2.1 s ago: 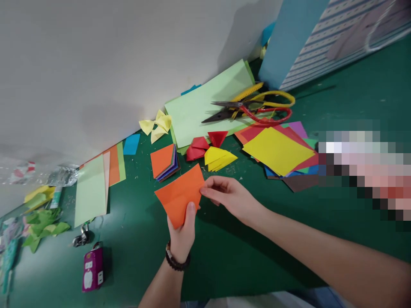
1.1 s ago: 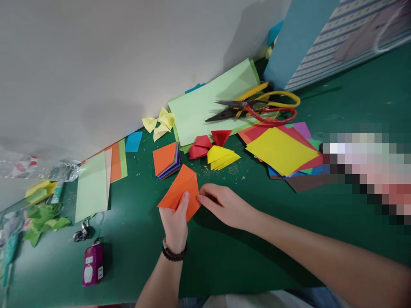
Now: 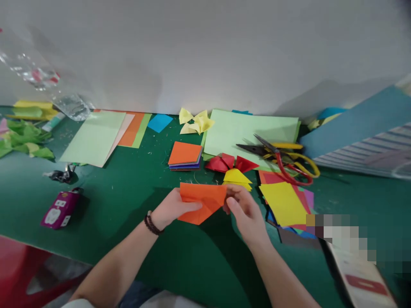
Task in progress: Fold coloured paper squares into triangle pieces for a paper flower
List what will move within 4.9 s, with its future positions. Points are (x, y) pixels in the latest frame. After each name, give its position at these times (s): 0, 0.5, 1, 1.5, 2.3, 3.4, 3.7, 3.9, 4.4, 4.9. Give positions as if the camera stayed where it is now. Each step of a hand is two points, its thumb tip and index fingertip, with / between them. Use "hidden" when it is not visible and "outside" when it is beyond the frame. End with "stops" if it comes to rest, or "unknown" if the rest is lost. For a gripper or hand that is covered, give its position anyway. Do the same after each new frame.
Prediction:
orange folded paper square: (202, 200) (215, 184) (216, 187) (217, 182) (216, 183) (217, 184) (221, 185) (224, 185) (225, 184) (216, 189)
left hand: (207, 206)/(208, 194) (210, 200)/(216, 197) (204, 194)/(202, 203) (208, 196)/(211, 193) (207, 200)/(200, 201) (212, 207)/(214, 188) (207, 195)/(207, 185) (219, 208)/(213, 210) (215, 198)/(215, 214) (221, 209)/(214, 214)
right hand: (224, 197)/(220, 194) (219, 198)/(231, 197) (220, 207)/(211, 204) (217, 205)/(220, 203) (215, 197)/(221, 194) (215, 196)/(218, 191) (220, 194)/(226, 190) (221, 194)/(226, 190) (223, 195)/(228, 189) (215, 200)/(218, 193)

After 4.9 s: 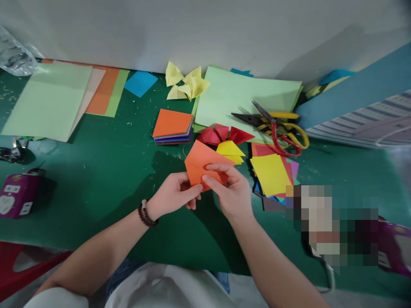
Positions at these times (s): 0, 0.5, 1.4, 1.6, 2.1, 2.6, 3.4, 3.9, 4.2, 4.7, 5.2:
orange folded paper square: (205, 164) (193, 156) (190, 156) (193, 158) (192, 158) (201, 192) (199, 196) (199, 197) (199, 197) (199, 195) (208, 218)
left hand: (210, 187)/(201, 192) (197, 172)/(190, 188) (193, 174)/(186, 194) (195, 175)/(189, 193) (194, 175)/(190, 194) (189, 211)/(187, 212) (196, 221)/(205, 212) (193, 216)/(203, 204) (194, 217)/(204, 205) (196, 221)/(202, 216) (192, 229)/(197, 230)
right hand: (203, 177)/(206, 169) (211, 173)/(208, 156) (251, 155)/(238, 149) (206, 175)/(197, 176) (246, 154)/(233, 146) (214, 195)/(224, 169) (214, 208)/(212, 213) (200, 224)/(201, 231) (205, 218)/(204, 224) (211, 212)/(212, 219) (231, 209)/(229, 201)

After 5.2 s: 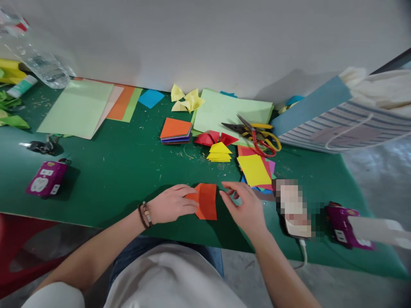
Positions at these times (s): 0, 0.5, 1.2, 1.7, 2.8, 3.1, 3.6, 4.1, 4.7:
orange folded paper square: (204, 201) (197, 200) (197, 203) (194, 207) (199, 202) (199, 202) (199, 198) stops
left hand: (191, 209)/(195, 211) (184, 221)/(191, 209) (189, 228)/(192, 210) (188, 229)/(192, 210) (190, 216)/(191, 205) (191, 216)/(189, 207) (190, 209)/(191, 209) stops
right hand: (222, 192)/(220, 186) (199, 184)/(198, 189) (196, 184)/(198, 190) (187, 192)/(191, 198) (216, 220)/(206, 214) (212, 217)/(205, 216) (203, 205)/(205, 208) (203, 202)/(205, 207) (205, 201)/(206, 207)

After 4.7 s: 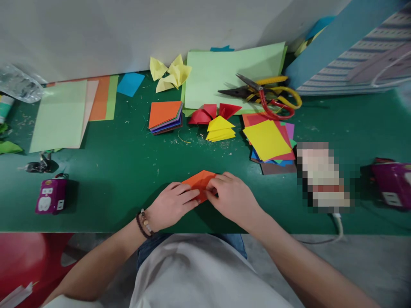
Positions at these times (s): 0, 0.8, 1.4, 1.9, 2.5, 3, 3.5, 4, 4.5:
left hand: (195, 204)/(200, 203) (193, 203)/(202, 195) (204, 219)/(203, 200) (214, 231)/(206, 204) (219, 236)/(205, 205) (218, 235)/(205, 204) (217, 235)/(205, 204) (211, 231)/(205, 202) (186, 205)/(193, 198)
right hand: (210, 189)/(212, 194) (203, 201)/(206, 208) (227, 203)/(222, 200) (213, 201)/(210, 204) (212, 191)/(210, 194) (213, 179)/(211, 178) (209, 189)/(211, 193) (215, 196)/(210, 193) (216, 201)/(206, 202)

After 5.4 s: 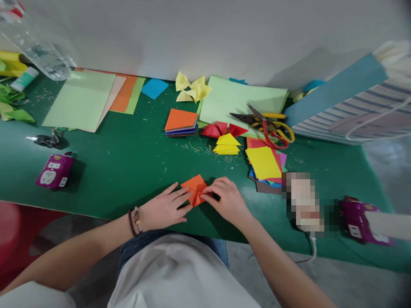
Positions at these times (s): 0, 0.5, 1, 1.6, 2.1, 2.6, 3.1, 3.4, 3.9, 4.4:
left hand: (185, 220)/(193, 206) (184, 218)/(193, 208) (189, 223)/(199, 205) (189, 223)/(199, 205) (192, 224)/(199, 204) (193, 223)/(199, 204) (190, 223)/(198, 195) (190, 223)/(197, 196) (202, 233)/(200, 206) (198, 228)/(201, 205)
right hand: (202, 194)/(204, 196) (199, 192)/(204, 195) (200, 190)/(206, 196) (200, 191)/(205, 195) (213, 197)/(212, 197) (203, 200)/(204, 206) (197, 205)/(198, 211) (198, 210)/(197, 211) (207, 204)/(205, 205) (210, 197)/(210, 200)

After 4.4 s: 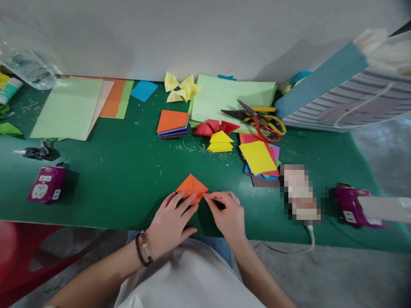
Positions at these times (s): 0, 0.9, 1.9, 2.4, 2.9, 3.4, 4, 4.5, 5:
orange folded paper square: (192, 188) (192, 189) (210, 150) (200, 132) (198, 126) (207, 115) (209, 102) (219, 101) (219, 106)
left hand: (197, 230)/(199, 206) (197, 231)/(199, 207) (204, 142)/(193, 151) (206, 118)/(202, 128) (205, 123)/(200, 127) (201, 108)/(193, 124) (202, 111)/(195, 119) (199, 111)/(196, 102) (200, 112)/(204, 106)
right hand: (207, 197)/(208, 200) (212, 191)/(212, 193) (231, 142)/(227, 118) (220, 118)/(221, 112) (224, 107)/(218, 115) (230, 111)/(223, 102) (222, 115)/(240, 67) (242, 108)/(249, 71) (244, 113)/(254, 72)

